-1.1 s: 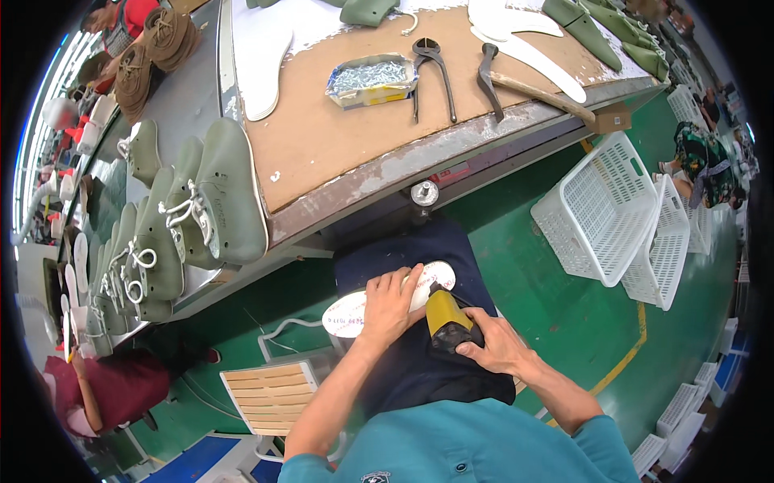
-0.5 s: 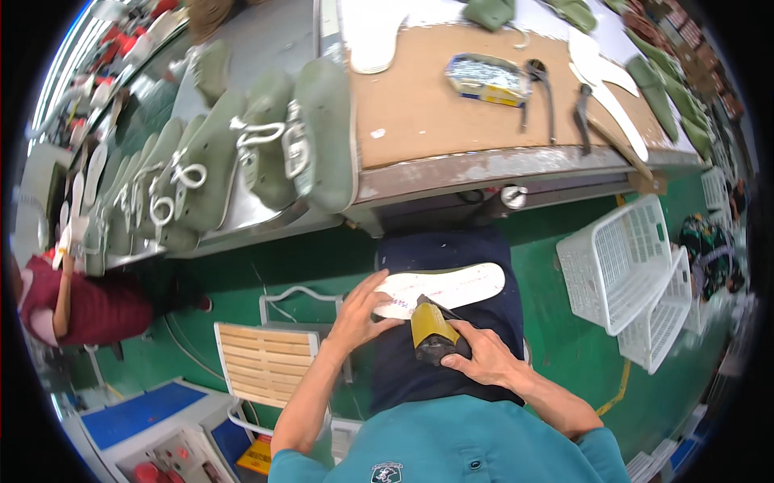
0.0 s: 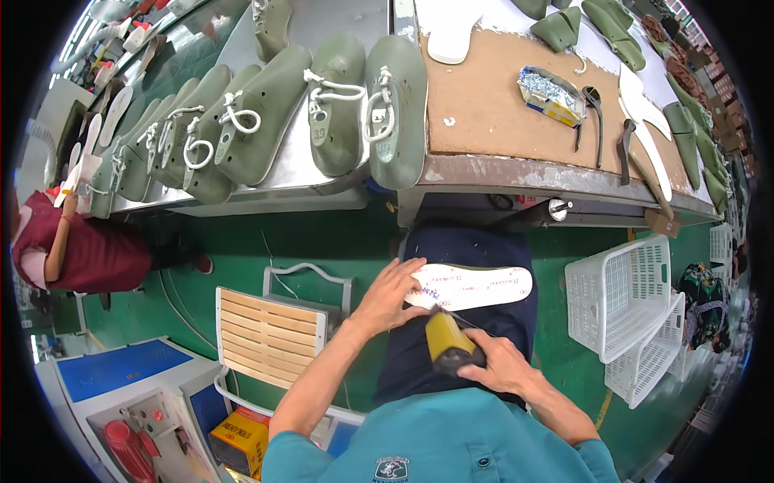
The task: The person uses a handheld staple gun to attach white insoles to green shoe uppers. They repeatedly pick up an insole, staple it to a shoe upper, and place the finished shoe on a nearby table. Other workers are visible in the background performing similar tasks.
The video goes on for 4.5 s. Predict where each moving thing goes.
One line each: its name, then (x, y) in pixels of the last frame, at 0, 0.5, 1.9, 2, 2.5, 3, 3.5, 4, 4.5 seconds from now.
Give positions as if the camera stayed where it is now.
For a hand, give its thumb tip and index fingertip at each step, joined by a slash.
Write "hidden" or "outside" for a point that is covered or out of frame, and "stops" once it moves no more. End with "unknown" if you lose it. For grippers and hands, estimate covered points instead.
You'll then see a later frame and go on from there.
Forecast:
yellow and black staple gun: (449, 342) (487, 338) (497, 332) (497, 332) hidden hidden hidden hidden hidden
green shoe last with white insole attached: (467, 287) (529, 210) (297, 9) stops
white insole: (451, 30) (451, 30) (454, 8) (448, 4) (649, 124) (650, 96) (645, 93) stops
green shoe last with white string: (556, 29) (556, 29) (556, 29) (556, 29) (556, 29) (556, 29) (550, 18) (533, 23) (593, 43)
left hand: (423, 308)/(421, 286) (534, 229)/(503, 125) (445, 38)/(412, 17) (436, 30)/(405, 16) (566, 148)/(567, 105) (558, 59)/(567, 19) (555, 29)/(538, 17) (517, 4)/(517, 19) outside
right hand: (455, 373)/(465, 332) (484, 363)/(505, 330) (508, 301)/(514, 275) (513, 292)/(517, 265) (607, 153)/(598, 121) (626, 142)/(652, 126) stops

